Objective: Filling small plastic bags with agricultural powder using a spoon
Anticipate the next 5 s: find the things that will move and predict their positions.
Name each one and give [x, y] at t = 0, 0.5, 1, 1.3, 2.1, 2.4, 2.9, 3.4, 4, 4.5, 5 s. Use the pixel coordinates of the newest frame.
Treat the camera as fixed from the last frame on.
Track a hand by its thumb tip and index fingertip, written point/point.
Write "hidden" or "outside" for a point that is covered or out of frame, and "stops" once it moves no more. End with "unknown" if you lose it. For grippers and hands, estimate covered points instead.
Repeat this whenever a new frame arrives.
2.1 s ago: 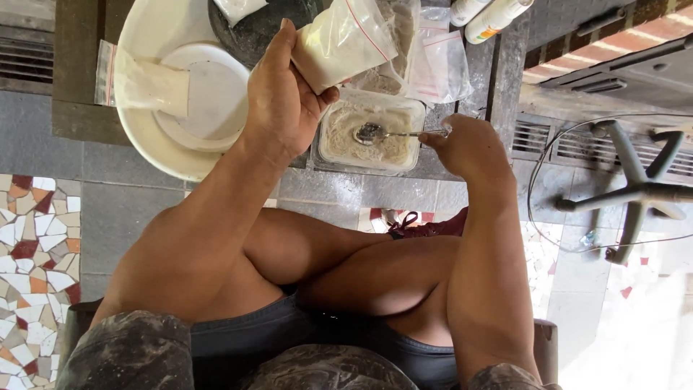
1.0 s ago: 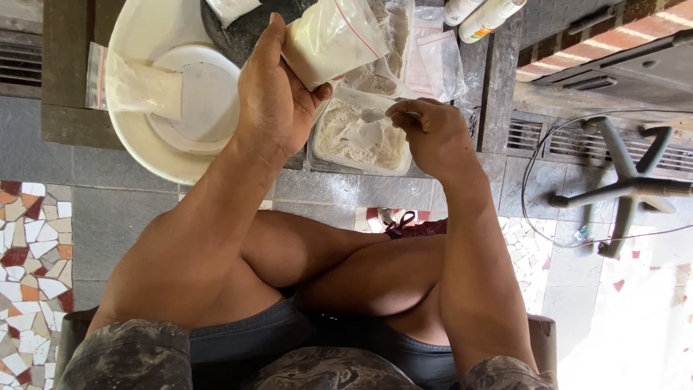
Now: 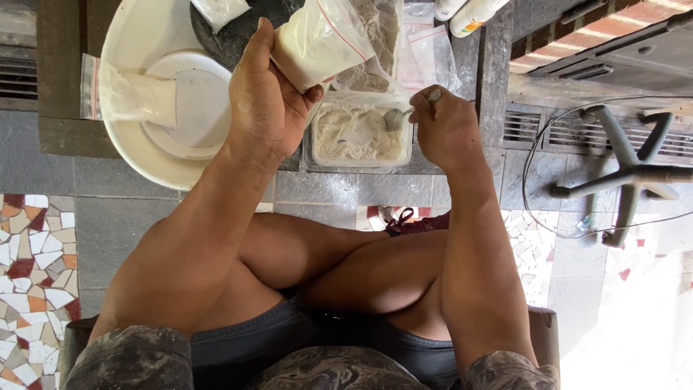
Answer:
small zip bag of pale powder: [321, 46] [320, 43] [336, 77] [356, 102] [355, 100] [356, 96] [360, 92] [360, 89] [351, 87] [323, 57] [340, 70]
metal spoon: [412, 109] [420, 101] [490, 92] [497, 79] [477, 78] [462, 80] [454, 84] [451, 85] [467, 82] [449, 94] [417, 117]
left hand: [263, 24]/[294, 35] [263, 24]/[295, 35] [295, 40]/[309, 64] [322, 65]/[330, 85] [319, 68]/[326, 88] [318, 66]/[327, 85] [318, 66]/[343, 77] [318, 66]/[343, 70] [308, 61]/[338, 63] [268, 38]/[306, 38] [282, 42]/[312, 62]
right hand: [423, 97]/[412, 106] [440, 85]/[422, 97] [537, 65]/[514, 86] [548, 59]/[522, 74] [513, 55]/[473, 77] [489, 64]/[460, 80] [480, 69]/[455, 89] [476, 72]/[454, 100] [500, 85]/[480, 111] [475, 80]/[463, 88] [437, 107]/[442, 112]

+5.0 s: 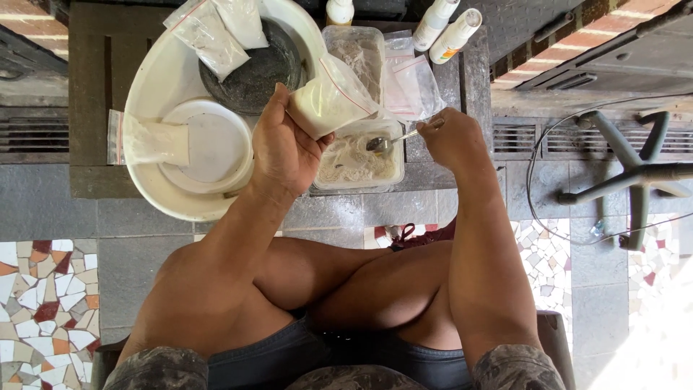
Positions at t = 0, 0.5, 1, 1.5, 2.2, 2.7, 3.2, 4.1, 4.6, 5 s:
small zip bag of pale powder: [329, 101] [344, 113] [350, 122] [345, 122] [366, 125] [359, 129] [349, 124] [339, 118] [336, 112] [334, 113]
left hand: [276, 82]/[304, 96] [295, 94]/[319, 106] [301, 100]/[322, 112] [300, 109]/[326, 117] [313, 118]/[330, 124] [314, 122]/[333, 132] [306, 112]/[335, 119] [288, 96]/[309, 107] [283, 89]/[302, 105] [284, 89]/[301, 106]
right hand: [424, 125]/[431, 130] [394, 116]/[397, 98] [368, 125]/[378, 118] [368, 119]/[374, 125] [379, 118]/[386, 126] [364, 126]/[369, 133] [364, 121]/[374, 128] [410, 109]/[430, 89] [411, 126]/[423, 113] [411, 121]/[419, 120]

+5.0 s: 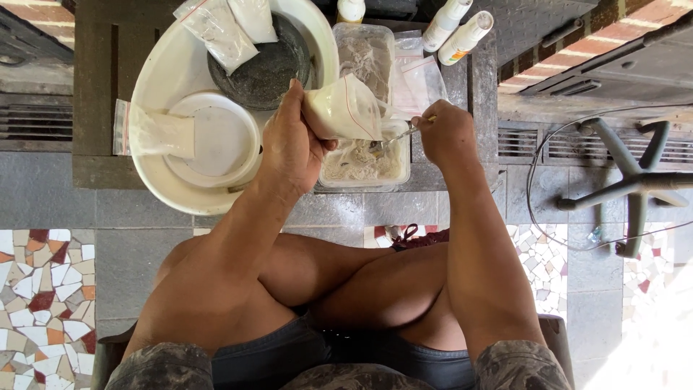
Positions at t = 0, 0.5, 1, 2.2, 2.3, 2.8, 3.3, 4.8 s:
small zip bag of pale powder: [343, 110] [334, 102] [335, 103] [335, 104] [333, 104] [329, 106] [339, 112] [342, 116]
metal spoon: [405, 133] [382, 138] [369, 138] [381, 125] [384, 123] [426, 115] [469, 115] [464, 102]
right hand: [418, 121]/[426, 121] [392, 120]/[395, 134] [386, 119]/[378, 135] [404, 104]/[393, 117] [410, 101]/[399, 115] [471, 81]/[456, 100] [543, 74]/[515, 100] [529, 100]/[503, 102]

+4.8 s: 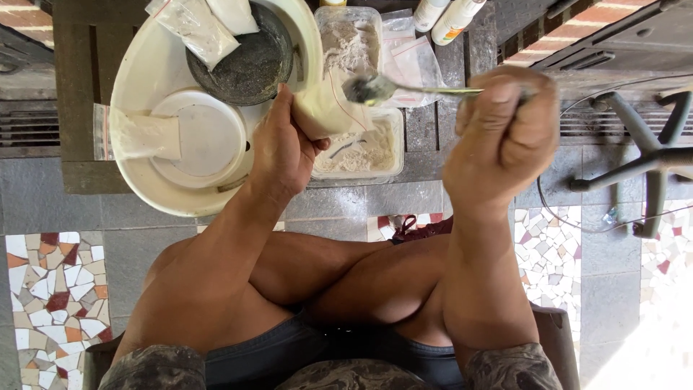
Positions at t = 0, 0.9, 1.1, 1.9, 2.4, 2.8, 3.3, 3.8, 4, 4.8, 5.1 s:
small zip bag of pale powder: [325, 109] [303, 80] [299, 84] [310, 116] [322, 122] [321, 116] [313, 110] [314, 109] [304, 103] [292, 93] [292, 91]
metal spoon: [439, 91] [386, 123] [384, 120] [436, 100] [424, 92] [383, 106] [402, 96] [413, 94] [442, 91] [351, 139] [354, 127]
left hand: [283, 86]/[302, 96] [245, 66]/[277, 77] [243, 71]/[272, 84] [263, 92]/[280, 110] [277, 98]/[290, 122] [275, 97]/[290, 116] [267, 95]/[286, 105] [270, 94]/[288, 105] [254, 94]/[278, 101] [239, 85]/[263, 96] [240, 85]/[265, 95]
right hand: [510, 86]/[482, 89] [420, 96]/[411, 117] [419, 99]/[406, 113] [495, 72]/[469, 93] [481, 62]/[459, 84] [409, 107]/[407, 104] [464, 94]/[445, 93] [487, 89]/[466, 86] [523, 81]/[496, 87] [380, 110]/[369, 122] [382, 103]/[372, 117]

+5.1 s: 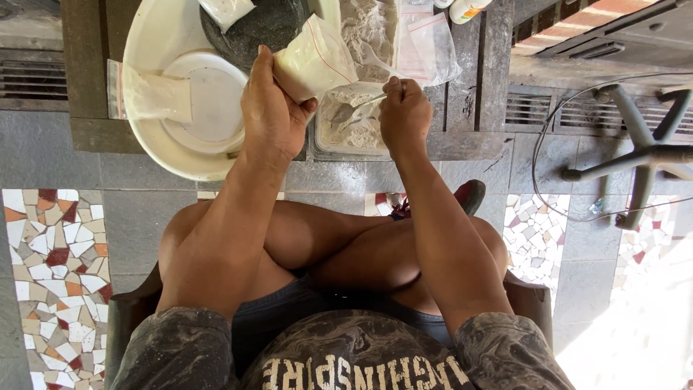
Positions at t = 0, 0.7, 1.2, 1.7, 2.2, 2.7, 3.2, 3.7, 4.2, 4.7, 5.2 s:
small zip bag of pale powder: [313, 61] [314, 65] [326, 74] [345, 91] [342, 91] [309, 65] [315, 71] [315, 71] [316, 69] [321, 73] [321, 73]
metal spoon: [367, 102] [375, 96] [450, 89] [457, 73] [426, 84] [421, 100] [411, 90] [393, 107] [397, 99] [399, 100] [402, 93]
left hand: [263, 51]/[285, 62] [263, 51]/[283, 65] [280, 53]/[298, 71] [303, 65]/[315, 88] [301, 64]/[313, 82] [263, 50]/[286, 58] [266, 52]/[286, 66] [267, 52]/[287, 64] [266, 52]/[287, 64] [274, 53]/[294, 66] [274, 53]/[293, 67]
right hand: [398, 79]/[385, 93] [407, 77]/[393, 87] [513, 54]/[491, 72] [521, 46]/[491, 66] [468, 100]/[453, 95] [460, 70]/[447, 78] [448, 67]/[434, 81] [424, 84]/[411, 100] [429, 81]/[416, 90] stops

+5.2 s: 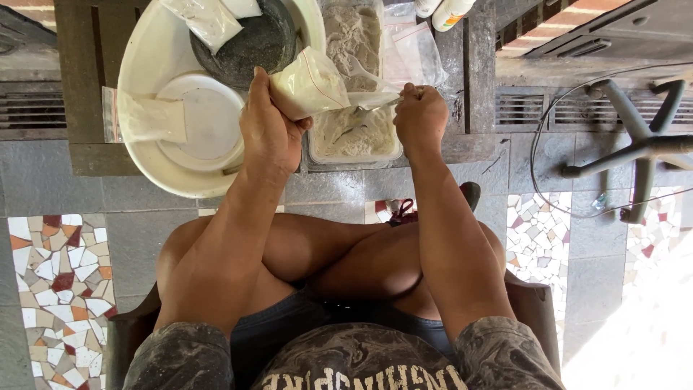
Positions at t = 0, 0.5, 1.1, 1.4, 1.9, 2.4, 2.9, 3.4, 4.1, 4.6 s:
small zip bag of pale powder: [306, 87] [309, 87] [313, 91] [316, 96] [335, 110] [330, 107] [323, 102] [306, 97] [313, 97] [315, 96]
metal spoon: [390, 101] [424, 100] [441, 92] [447, 86] [439, 80] [417, 92] [446, 83] [394, 118] [371, 129] hidden
left hand: [259, 70]/[280, 83] [264, 70]/[284, 84] [270, 73]/[287, 88] [272, 74]/[291, 91] [293, 86]/[310, 104] [290, 85]/[307, 101] [278, 82]/[300, 96] [259, 78]/[279, 93] [269, 79]/[286, 93] [274, 80]/[293, 94]
right hand: [411, 85]/[403, 97] [465, 67]/[451, 85] [500, 54]/[475, 80] [511, 51]/[486, 75] [496, 48]/[473, 74] [456, 84]/[448, 90] [510, 79]/[484, 78] [413, 94]/[411, 104] [370, 102]/[375, 76] [331, 111]/[340, 109]

